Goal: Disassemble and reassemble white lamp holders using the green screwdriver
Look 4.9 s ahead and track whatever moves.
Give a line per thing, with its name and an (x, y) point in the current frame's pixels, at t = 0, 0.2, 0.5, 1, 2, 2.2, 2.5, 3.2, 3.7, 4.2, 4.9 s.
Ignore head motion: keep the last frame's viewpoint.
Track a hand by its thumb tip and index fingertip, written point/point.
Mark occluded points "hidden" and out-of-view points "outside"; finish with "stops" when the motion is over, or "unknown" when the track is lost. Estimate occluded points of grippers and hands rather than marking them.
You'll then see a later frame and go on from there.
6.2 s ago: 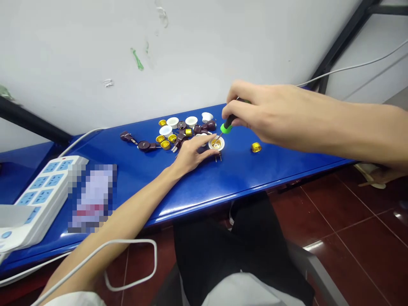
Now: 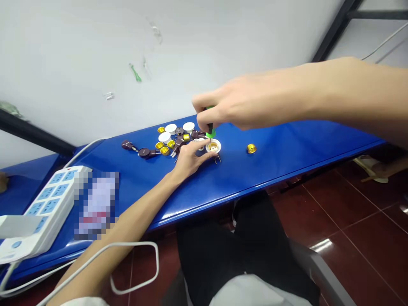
green and black screwdriver: (210, 130) (210, 132) (209, 135) (208, 131) (233, 138) (226, 149) (226, 153) stops
assembled white lamp holder with gold socket and brown plug: (214, 148) (214, 148) (214, 148) (215, 148) (209, 148) (208, 149) (210, 150) (216, 153) (227, 136) (283, 102) (271, 111)
left hand: (216, 154)/(212, 141) (216, 154)/(212, 142) (216, 154)/(212, 142) (216, 154)/(214, 141) (214, 154)/(214, 137) (213, 154)/(215, 137) (215, 155)/(216, 138) (216, 158)/(222, 143) (216, 157)/(213, 132) (175, 129)/(172, 117) (175, 133)/(179, 132)

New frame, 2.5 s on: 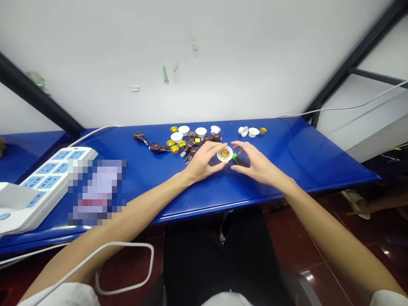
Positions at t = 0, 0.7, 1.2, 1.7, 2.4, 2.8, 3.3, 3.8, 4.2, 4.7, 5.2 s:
assembled white lamp holder with gold socket and brown plug: (225, 155) (229, 160) (242, 146) (290, 127) (281, 132) stops
brown lamp holder plug base: hidden (192, 156) (192, 156) (192, 156) (192, 156) (192, 156) (195, 152) (195, 144) (196, 135) (203, 136) (215, 148)
left hand: (225, 161)/(230, 146) (226, 165)/(233, 151) (226, 163)/(229, 140) (192, 130)/(192, 120) (190, 134)/(193, 134) (199, 147)/(190, 150) (201, 163)/(196, 157) (204, 148)/(199, 146) (193, 125)/(195, 134) (198, 130)/(204, 129) (212, 144)/(217, 139)
right hand: (232, 167)/(229, 144) (228, 167)/(225, 154) (242, 155)/(241, 139) (288, 134)/(287, 127) (228, 129)/(226, 128) (232, 136)/(230, 136) (232, 140)/(229, 140) (231, 142)/(229, 143) (230, 143)/(228, 144) (222, 144)/(219, 135) (216, 155)/(207, 142)

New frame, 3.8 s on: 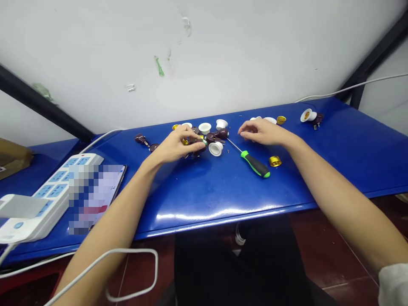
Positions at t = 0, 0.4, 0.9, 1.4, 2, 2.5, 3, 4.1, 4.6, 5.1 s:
brown lamp holder plug base: (193, 143) (191, 132) (198, 132) (214, 148) (215, 150) (227, 133) (238, 119) (239, 118) (230, 134) (223, 161)
left hand: (206, 145)/(202, 144) (189, 119)/(196, 130) (195, 125)/(205, 124) (213, 142)/(222, 134) (215, 142)/(224, 137) (207, 130)/(210, 127) (200, 154)/(200, 155) (198, 155)/(197, 158) (205, 154)/(205, 154) (217, 147)/(218, 148)
right hand: (240, 136)/(239, 137) (239, 138)/(237, 138) (228, 139)/(224, 129) (220, 154)/(208, 139) (221, 155)/(210, 144) (229, 140)/(228, 126) (237, 126)/(238, 113) (238, 124)/(240, 111) (231, 140)/(230, 129) (225, 166)/(218, 156)

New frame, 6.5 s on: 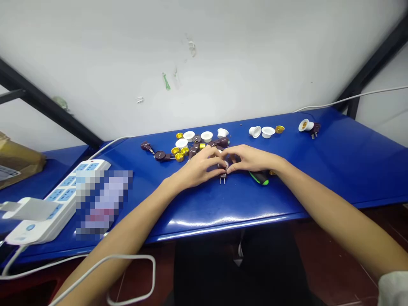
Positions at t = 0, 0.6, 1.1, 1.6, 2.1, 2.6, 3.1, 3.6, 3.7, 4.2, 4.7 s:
brown lamp holder plug base: (223, 171) (234, 147) (230, 149) (234, 142) (241, 138) (242, 141) (243, 135) (242, 130) (242, 132) (241, 140) (237, 143)
left hand: (225, 172)/(227, 169) (216, 160)/(218, 154) (216, 159)/(219, 152) (215, 156)/(221, 150) (217, 155)/(219, 151) (217, 154)/(220, 152) (217, 154)/(220, 150) (222, 139)/(223, 135) (227, 137)/(228, 132) (232, 145)/(231, 133) (235, 149)/(236, 137)
right hand: (224, 173)/(220, 165) (234, 154)/(232, 142) (231, 156)/(221, 145) (235, 147)/(226, 135) (242, 145)/(234, 135) (243, 145)/(235, 134) (244, 142)/(235, 133) (243, 132)/(236, 122) (244, 133)/(235, 125) (244, 138)/(233, 131) (242, 142)/(231, 135)

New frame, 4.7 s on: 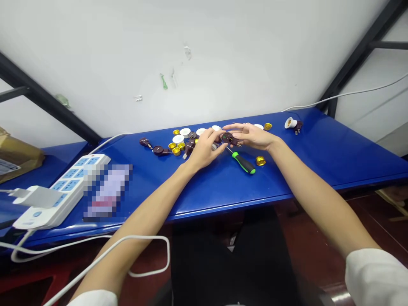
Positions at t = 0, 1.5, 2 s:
left hand: (226, 144)/(227, 134) (220, 151)/(226, 149) (218, 150)/(218, 146)

